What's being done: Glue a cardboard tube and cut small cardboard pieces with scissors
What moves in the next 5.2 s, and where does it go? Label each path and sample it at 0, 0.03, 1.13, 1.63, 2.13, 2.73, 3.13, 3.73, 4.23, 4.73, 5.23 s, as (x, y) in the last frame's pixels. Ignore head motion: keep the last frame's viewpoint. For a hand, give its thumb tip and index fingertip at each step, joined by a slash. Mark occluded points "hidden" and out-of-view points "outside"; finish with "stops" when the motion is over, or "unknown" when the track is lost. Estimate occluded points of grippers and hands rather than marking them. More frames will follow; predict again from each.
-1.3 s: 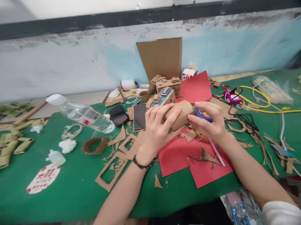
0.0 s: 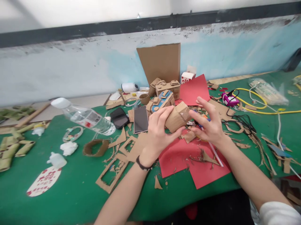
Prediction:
cardboard tube: (178, 117) (179, 117) (186, 118) (186, 119) (189, 113) (184, 121) (172, 117) (173, 119) (185, 125) (182, 124) (180, 125)
right hand: (190, 131)/(188, 111) (191, 130)/(191, 108) (190, 125)/(199, 97) (190, 129)/(197, 99) (189, 122)/(198, 99) (185, 136)/(191, 104) (194, 128)/(196, 101) (181, 148)/(198, 109) (182, 143)/(193, 114) (181, 145)/(185, 111) (178, 143)/(180, 112)

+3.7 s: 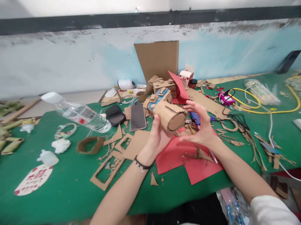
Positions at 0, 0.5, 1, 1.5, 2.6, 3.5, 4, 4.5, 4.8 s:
cardboard tube: (170, 116) (182, 122) (179, 122) (177, 123) (179, 125) (177, 124) (172, 126) (170, 128) (171, 129)
left hand: (157, 112)/(173, 107) (167, 114)/(181, 110) (190, 135)/(171, 108) (187, 134)/(169, 113) (187, 138)/(172, 114) (188, 138)/(173, 112) (185, 138)/(171, 113) (179, 139)/(175, 116) (179, 142)/(177, 117)
right hand: (178, 144)/(195, 106) (179, 140)/(190, 111) (178, 142)/(182, 108) (175, 140)/(177, 109) (174, 143)/(177, 112) (179, 143)/(178, 110) (182, 136)/(174, 111) (182, 133)/(173, 117) (183, 135)/(178, 121)

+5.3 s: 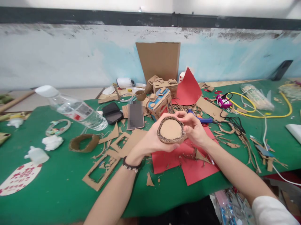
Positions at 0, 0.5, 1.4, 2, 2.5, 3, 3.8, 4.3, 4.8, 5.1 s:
cardboard tube: (171, 130) (171, 131) (179, 121) (172, 121) (173, 121) (170, 117) (188, 108) (188, 109) (185, 110) (185, 110)
smartphone: (135, 116) (135, 116) (135, 116) (135, 116) (135, 116) (135, 116) (135, 111) (138, 111) (132, 105) (129, 102)
left hand: (178, 146)/(178, 119) (178, 150)/(177, 120) (176, 125)/(174, 106) (183, 138)/(170, 110) (184, 137)/(169, 110) (183, 134)/(167, 106) (144, 114)/(128, 104) (145, 114)/(133, 104) (140, 111)/(124, 100) (126, 97)/(131, 100)
right hand: (182, 131)/(180, 124) (183, 126)/(181, 124) (185, 117)/(186, 106) (185, 119)/(181, 115) (185, 121)/(180, 115) (179, 130)/(178, 108) (183, 120)/(195, 97) (182, 120)/(195, 96) (180, 120)/(192, 98) (179, 121)/(191, 99)

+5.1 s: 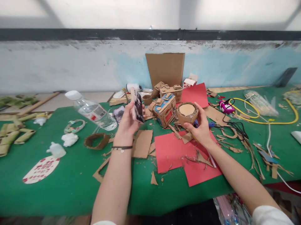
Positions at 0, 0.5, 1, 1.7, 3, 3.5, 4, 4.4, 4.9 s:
cardboard tube: (188, 114) (188, 114) (189, 114) (189, 115) (188, 115) (188, 114) (187, 114) (185, 115) (174, 122)
smartphone: (137, 106) (142, 109) (146, 100) (155, 102) (150, 102) (140, 111) (141, 113) (144, 115) (144, 115)
left hand: (135, 101)/(140, 103) (137, 106)/(141, 104) (153, 111)/(137, 91) (155, 107)/(151, 98) (155, 108)/(146, 99) (128, 104)/(139, 107) (139, 108)/(136, 105) (184, 134)/(167, 105) (185, 129)/(172, 111)
right hand: (183, 124)/(194, 104) (183, 124)/(194, 103) (184, 123)/(195, 103) (184, 123)/(195, 104) (184, 124)/(194, 104) (184, 124)/(194, 104) (183, 124)/(193, 103) (180, 127)/(191, 105) (184, 129)/(182, 111)

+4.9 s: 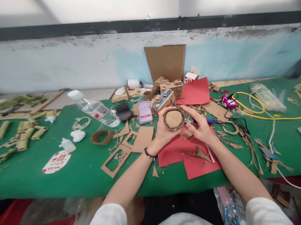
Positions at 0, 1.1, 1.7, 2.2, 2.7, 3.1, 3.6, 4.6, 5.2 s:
cardboard tube: (174, 119) (186, 116) (184, 118) (184, 116) (183, 118) (182, 116) (180, 120) (178, 122) (182, 122)
left hand: (185, 126)/(171, 109) (187, 132)/(176, 108) (187, 130)/(176, 111) (187, 129)/(175, 110) (189, 131)/(175, 110) (189, 126)/(174, 108) (190, 129)/(176, 110) (177, 128)/(172, 112) (181, 127)/(178, 113)
right hand: (184, 126)/(182, 108) (188, 126)/(189, 105) (188, 129)/(186, 106) (187, 127)/(188, 106) (188, 127)/(186, 105) (192, 118)/(191, 105) (189, 122)/(185, 110) (186, 130)/(184, 107) (188, 128)/(186, 106)

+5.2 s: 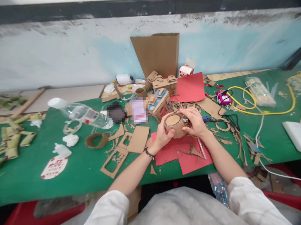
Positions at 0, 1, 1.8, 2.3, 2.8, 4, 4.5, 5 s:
cardboard tube: (176, 125) (172, 124) (172, 125) (174, 126) (175, 124) (174, 123) (182, 107) (180, 106)
left hand: (175, 131)/(172, 114) (182, 136)/(167, 113) (184, 138)/(164, 115) (182, 136)/(169, 116) (182, 133)/(168, 113) (170, 133)/(156, 113) (161, 115)/(149, 102) (164, 117)/(152, 104)
right hand: (182, 131)/(180, 109) (180, 130)/(178, 115) (178, 139)/(178, 117) (173, 140)/(175, 115) (178, 139)/(178, 111) (176, 130)/(178, 113) (184, 112)/(190, 97) (182, 112)/(186, 99)

